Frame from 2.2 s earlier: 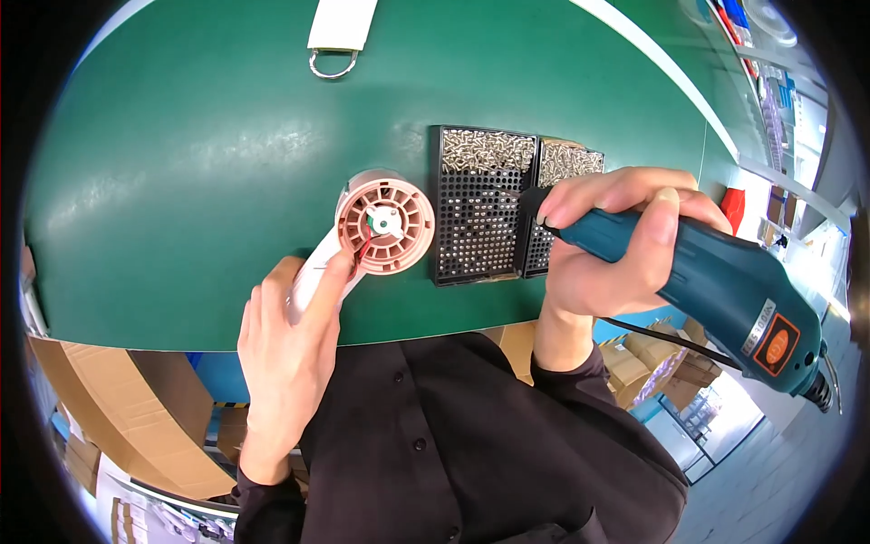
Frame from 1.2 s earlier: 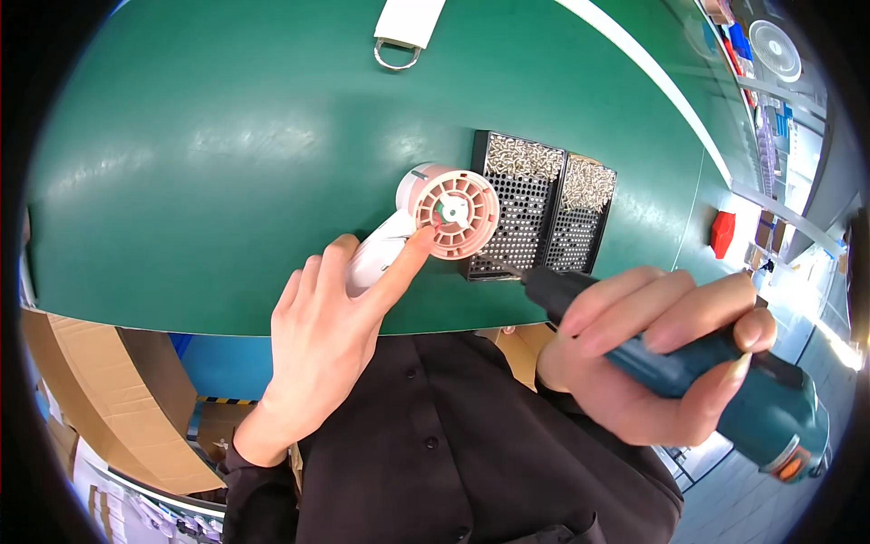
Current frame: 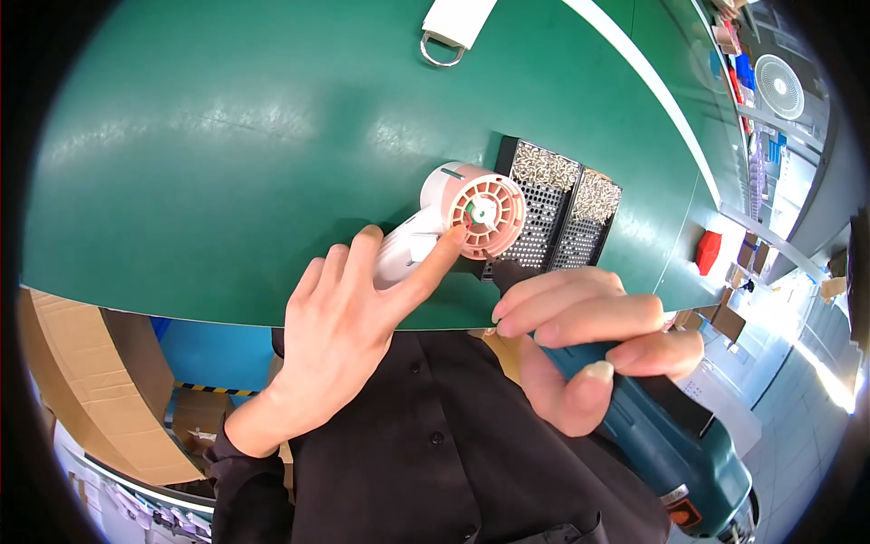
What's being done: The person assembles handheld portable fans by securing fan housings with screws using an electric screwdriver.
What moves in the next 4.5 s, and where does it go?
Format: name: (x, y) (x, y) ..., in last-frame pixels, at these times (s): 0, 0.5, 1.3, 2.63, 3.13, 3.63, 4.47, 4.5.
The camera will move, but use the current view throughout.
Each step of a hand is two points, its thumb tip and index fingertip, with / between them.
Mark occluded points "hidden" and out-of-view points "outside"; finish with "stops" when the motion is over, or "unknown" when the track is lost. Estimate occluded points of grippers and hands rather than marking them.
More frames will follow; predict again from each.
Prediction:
teal electric screwdriver: (628, 415) (689, 337) (685, 300) (694, 361) (646, 418) (638, 427) (653, 392) (652, 390)
white and pink handheld fan: (432, 234) (414, 233) (405, 238) (405, 238) (405, 238) (405, 238) (434, 241) (433, 240)
left hand: (375, 285)/(454, 232) (374, 284)/(440, 233) (382, 288)/(438, 236) (427, 299)/(455, 271) (450, 307)/(452, 287) (450, 305)/(461, 295) (388, 284)/(452, 233) (388, 284)/(452, 234)
right hand: (591, 393)/(632, 346) (707, 329)/(731, 300) (671, 252)/(686, 241) (732, 382)/(747, 332) (697, 479)/(722, 418) (687, 491)/(719, 430) (718, 420)/(762, 358) (716, 418)/(760, 352)

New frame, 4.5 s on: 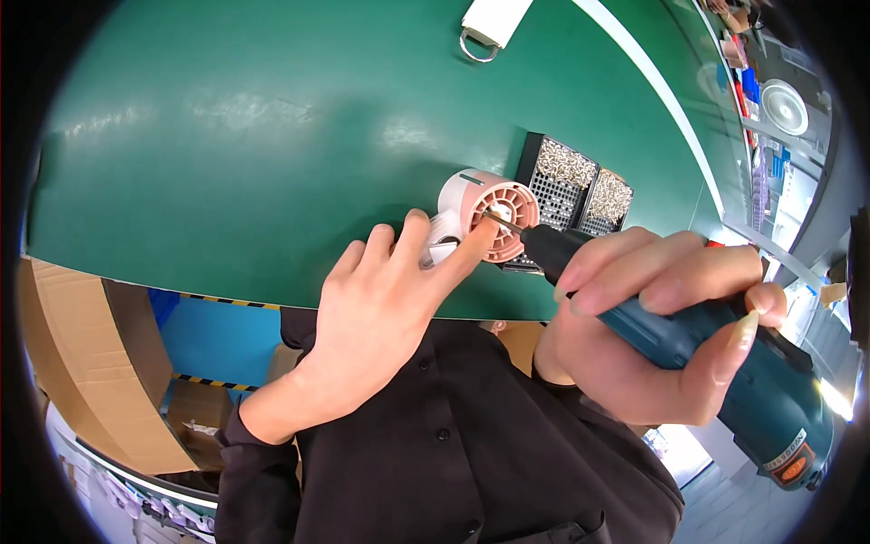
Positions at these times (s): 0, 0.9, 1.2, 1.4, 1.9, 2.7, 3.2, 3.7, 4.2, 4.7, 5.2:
teal electric screwdriver: (687, 343) (675, 379) (718, 324) (710, 304) (706, 293) (706, 371) (698, 290) (681, 266) (720, 308) (722, 309) (705, 323)
white and pink handheld fan: (453, 231) (436, 230) (428, 231) (415, 229) (419, 228) (446, 237) (473, 227) (471, 241) (445, 254) (269, 144) outside
left hand: (408, 271)/(476, 221) (405, 272)/(467, 226) (408, 270)/(467, 216) (402, 270)/(456, 214) (403, 266)/(453, 211) (405, 280)/(476, 225) (436, 273)/(483, 215) (436, 247)/(498, 201) (433, 258)/(449, 191) (319, 181)/(258, 137) outside
right hand: (743, 369)/(777, 292) (672, 382)/(704, 298) (740, 310)/(754, 293) (710, 266)/(720, 257) (696, 251)/(703, 243) (719, 381)/(748, 334) (653, 237)/(661, 231) (624, 217)/(650, 190) (745, 279)/(733, 258) (738, 282)/(738, 264) (719, 299)/(719, 289)

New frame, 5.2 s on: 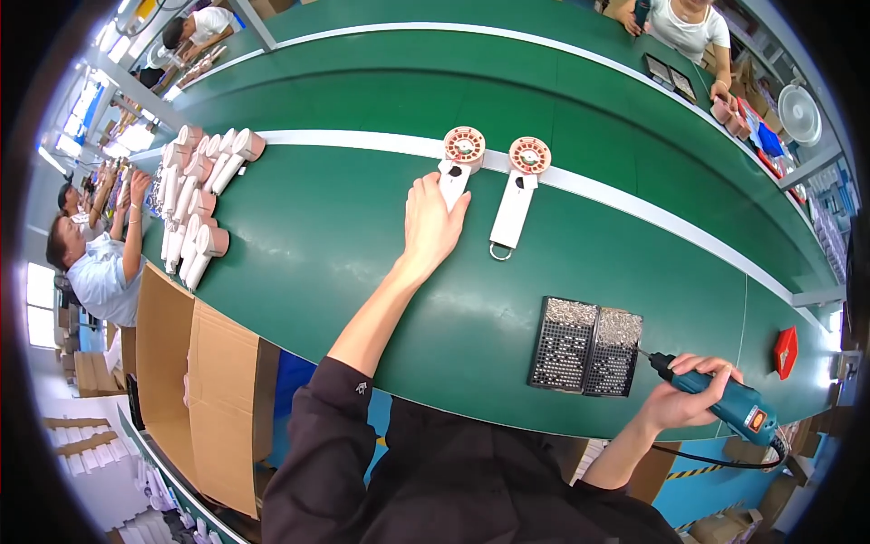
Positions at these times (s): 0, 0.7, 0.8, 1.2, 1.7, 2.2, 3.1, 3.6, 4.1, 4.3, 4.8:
teal electric screwdriver: (720, 397) (697, 405) (656, 403) (574, 375) (572, 379) (727, 352) (663, 347) (640, 330) (635, 349) (603, 382) (565, 396)
white and pink handheld fan: (455, 174) (489, 186) (464, 193) stops
white and pink handheld fan: (204, 253) (204, 253) (204, 253) (206, 250) (214, 250) (240, 248) (354, 289) (450, 314) (481, 306) stops
white and pink handheld fan: hidden hidden hidden hidden hidden (221, 236) (322, 251) stops
left hand: (465, 198)/(438, 175) (490, 198)/(466, 175) (451, 199)/(427, 176) (226, 251)/(193, 251) (228, 262)/(209, 247) (258, 254)/(238, 243) (363, 310)/(336, 297) (465, 345)/(459, 324) (508, 343)/(494, 316) stops
right hand: (726, 369)/(729, 362) (692, 379)/(692, 362) (637, 379)/(644, 362) (531, 354)/(550, 344) (536, 361)/(561, 331) (771, 344)/(734, 334) (671, 316)/(656, 311) (642, 307)/(639, 286) (658, 331)/(644, 314) (640, 390)/(625, 336) (576, 410)/(583, 366)

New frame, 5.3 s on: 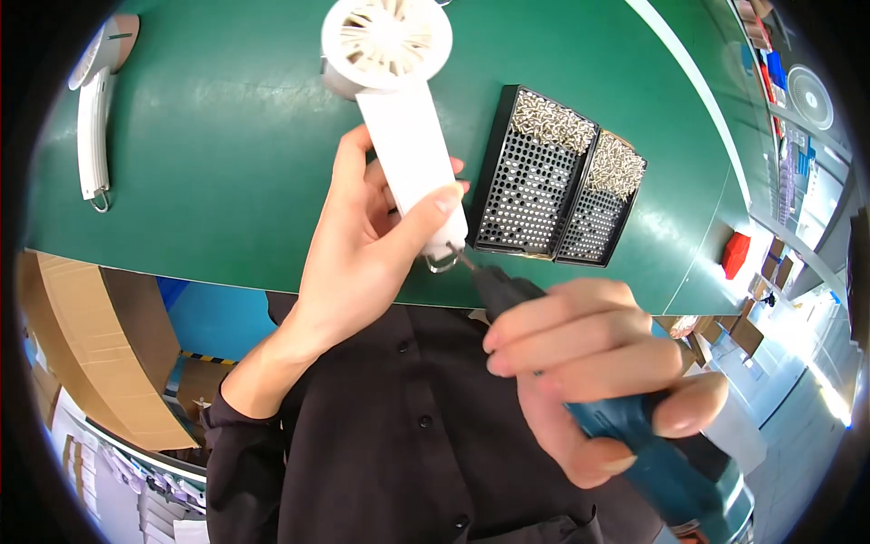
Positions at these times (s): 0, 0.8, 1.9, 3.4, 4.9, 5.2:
teal electric screwdriver: (625, 415) (721, 276) (614, 411) (710, 288) (601, 473) (747, 347)
white and pink handheld fan: (401, 116) (359, 207) (404, 203) (390, 207) (412, 217) (396, 218)
left hand: (446, 187)/(416, 130) (333, 241)/(319, 170) (346, 256)/(421, 193) (343, 255)/(403, 191) (359, 272)/(419, 213) (347, 266)/(409, 208)
right hand: (619, 470)/(699, 388) (734, 229)/(719, 194) (640, 443)/(719, 350) (702, 215)/(726, 183) (632, 459)/(714, 342) (780, 340)/(798, 302)

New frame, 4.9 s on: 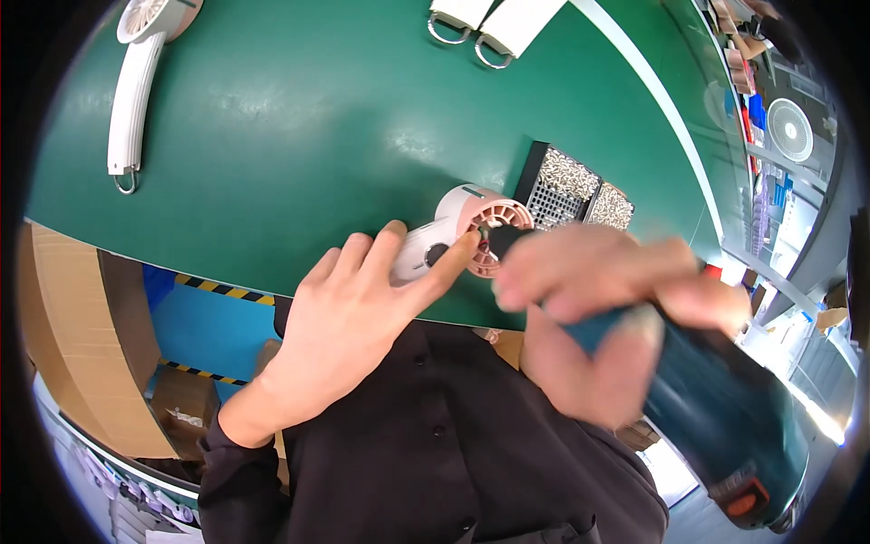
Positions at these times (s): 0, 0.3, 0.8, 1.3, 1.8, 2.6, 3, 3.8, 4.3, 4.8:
teal electric screwdriver: (666, 374) (719, 346) (702, 328) (699, 334) (701, 366) (706, 341) (719, 404) (713, 345) (701, 304) (694, 360)
white and pink handheld fan: (446, 242) (456, 240) (498, 232) (496, 234) (467, 233) (464, 234) outside outside stops
white and pink handheld fan: (139, 71) (139, 71) (139, 71) (139, 71) (139, 71) (139, 71) (139, 71) (139, 40) (204, 145) (431, 134)
left hand: (398, 287)/(467, 240) (389, 280)/(458, 234) (387, 268)/(453, 219) (389, 268)/(455, 219) (397, 274)/(476, 230) (411, 275)/(423, 213) (331, 61)/(288, 22) unknown
right hand: (677, 367)/(705, 299) (746, 339)/(758, 311) (707, 295)/(716, 289) (711, 308)/(719, 300) (738, 406)/(771, 332) (655, 289)/(700, 271) (722, 393)/(742, 362) (700, 299)/(718, 287) (682, 248)/(698, 240) (723, 365)/(741, 324)

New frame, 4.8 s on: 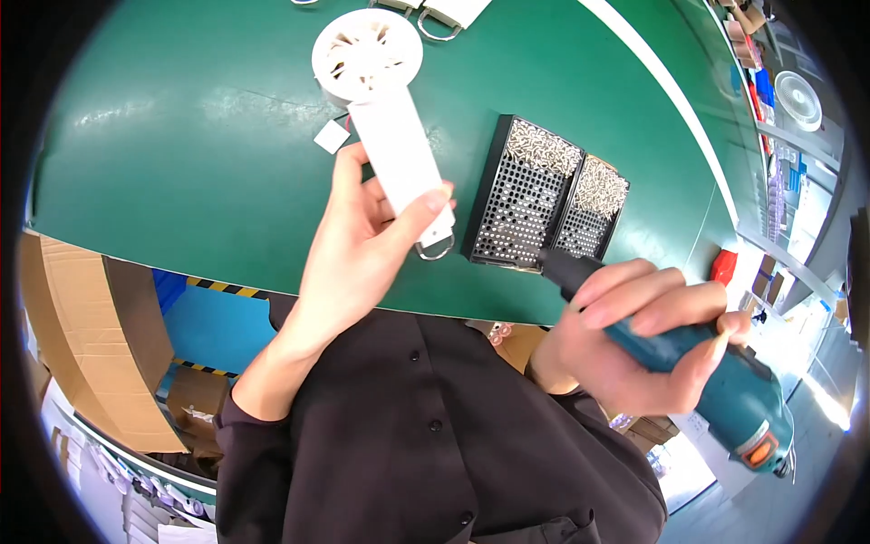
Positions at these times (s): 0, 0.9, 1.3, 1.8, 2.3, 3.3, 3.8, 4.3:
teal electric screwdriver: (680, 356) (636, 333) (630, 321) (623, 318) (593, 382) (688, 270) (700, 319) (637, 347)
white and pink handheld fan: (386, 122) (407, 124) (402, 127) (408, 123) (421, 124) (378, 206) (404, 214) (417, 214)
left hand: (431, 194)/(400, 148) (445, 193)/(419, 145) (438, 198)/(420, 142) (443, 196)/(417, 145) (456, 193)/(415, 147) (336, 248)/(333, 181) (346, 263)/(413, 202) (353, 261)/(422, 201)
right hand: (718, 362)/(741, 311) (681, 346)/(695, 276) (696, 346)/(703, 267) (683, 332)/(686, 264) (591, 374)/(617, 322) (678, 210)/(697, 195) (745, 341)/(760, 269) (658, 353)/(698, 266)

